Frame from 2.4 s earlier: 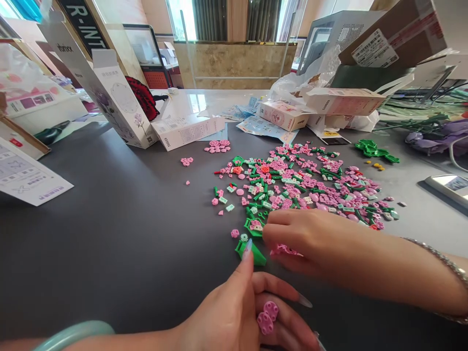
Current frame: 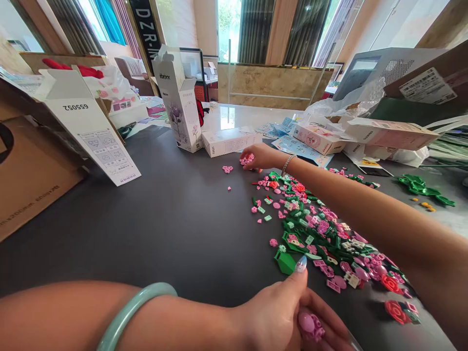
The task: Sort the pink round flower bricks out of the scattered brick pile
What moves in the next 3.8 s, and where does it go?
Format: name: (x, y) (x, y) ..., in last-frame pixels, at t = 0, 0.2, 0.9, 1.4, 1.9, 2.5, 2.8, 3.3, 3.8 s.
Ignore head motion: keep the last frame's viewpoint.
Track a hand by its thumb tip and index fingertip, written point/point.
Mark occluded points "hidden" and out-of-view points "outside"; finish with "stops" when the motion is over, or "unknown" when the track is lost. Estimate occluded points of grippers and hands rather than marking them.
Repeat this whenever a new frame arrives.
left hand: (281, 269)/(340, 330) (277, 271)/(339, 330) (284, 272)/(342, 334) (286, 274)/(343, 334) (284, 277)/(341, 336) (288, 272)/(342, 335) (290, 277)/(345, 337) (300, 270)/(341, 341) (309, 269)/(342, 338)
right hand: (246, 168)/(241, 161) (243, 169)/(239, 162) (252, 159)/(245, 160) (252, 162)/(246, 164) (234, 168)/(239, 165) stops

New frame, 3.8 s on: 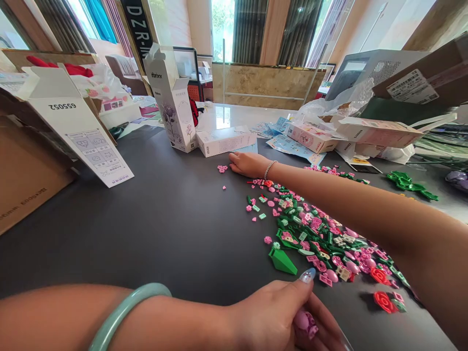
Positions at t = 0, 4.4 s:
handful of pink round flower bricks: (305, 324) (301, 333)
left hand: (302, 265)/(333, 330) (312, 296)/outside
right hand: (230, 166)/(233, 164) (274, 240)/(282, 244)

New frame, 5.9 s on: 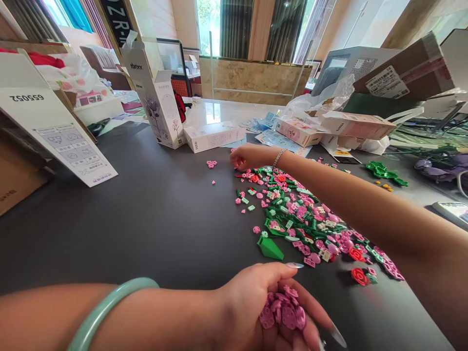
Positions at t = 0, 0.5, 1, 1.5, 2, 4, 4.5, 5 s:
handful of pink round flower bricks: (283, 309) (282, 302) (272, 304) (282, 303) (283, 306) hidden (282, 301) (283, 301)
left hand: (278, 271)/(329, 332) (257, 250)/(316, 309) (289, 257)/(338, 293) (288, 273)/(312, 313) (289, 283)/(318, 312) unknown
right hand: (241, 168)/(238, 170) (260, 186)/(266, 189) (298, 318)/(300, 332) (264, 188)/(264, 187) (263, 183)/(260, 182) unknown

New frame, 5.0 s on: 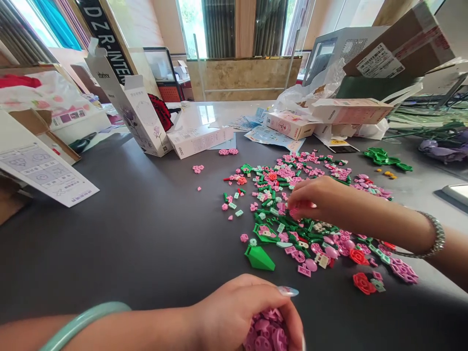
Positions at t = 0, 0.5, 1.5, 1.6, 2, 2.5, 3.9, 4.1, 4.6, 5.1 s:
handful of pink round flower bricks: (266, 332) (266, 331) (259, 326) (266, 328) (268, 332) (268, 333) (272, 335) (272, 336) (273, 339) (272, 334)
left hand: (290, 293)/outside (289, 294)/outside (283, 279)/(304, 320) (278, 274)/(308, 340) (277, 257)/outside (275, 255)/outside (276, 282)/(313, 346) (289, 289)/(313, 344) (306, 312)/(310, 346) (285, 289)/(311, 347)

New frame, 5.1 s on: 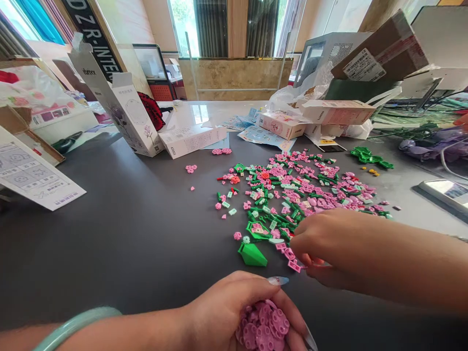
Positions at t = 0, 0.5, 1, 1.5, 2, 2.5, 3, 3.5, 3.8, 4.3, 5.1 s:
pink round flower brick: hidden hidden hidden hidden hidden hidden (271, 264) (244, 330) hidden hidden hidden
left hand: (277, 283)/(300, 336) (276, 281)/(305, 334) (273, 277)/(299, 338) (271, 278)/(300, 336) (269, 277)/(303, 337) (280, 288)/(301, 329) (285, 284)/(299, 325) (279, 289)/(301, 334) (277, 269)/(301, 334) (287, 270)/(296, 336) (301, 273)/(290, 335)
right hand: (318, 256)/(318, 274) (277, 306)/(284, 325) (260, 195)/(251, 199) (263, 199)/(261, 202) (271, 200)/(263, 201) (263, 207)/(261, 212) (276, 253)/(280, 273) (282, 268)/(283, 288) (304, 189)/(298, 192) (296, 194)/(307, 196) (314, 202)/(317, 210)

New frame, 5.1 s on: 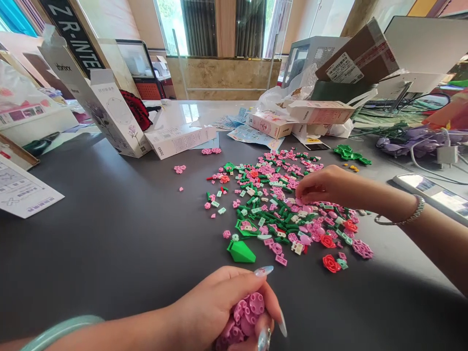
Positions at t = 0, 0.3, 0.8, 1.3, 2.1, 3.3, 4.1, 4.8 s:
left hand: (284, 266)/(274, 326) (282, 267)/(274, 321) (279, 265)/(273, 325) (274, 269)/(264, 325) (287, 273)/(263, 327) (280, 274)/(263, 332) (273, 277)/(292, 312) (267, 277)/(274, 301)
right hand: (300, 199)/(303, 206) (298, 201)/(302, 208) (301, 197)/(311, 201) (301, 199)/(311, 203) (311, 207)/(307, 214) (304, 209)/(310, 215) (293, 258)/(284, 270) outside/(257, 350)

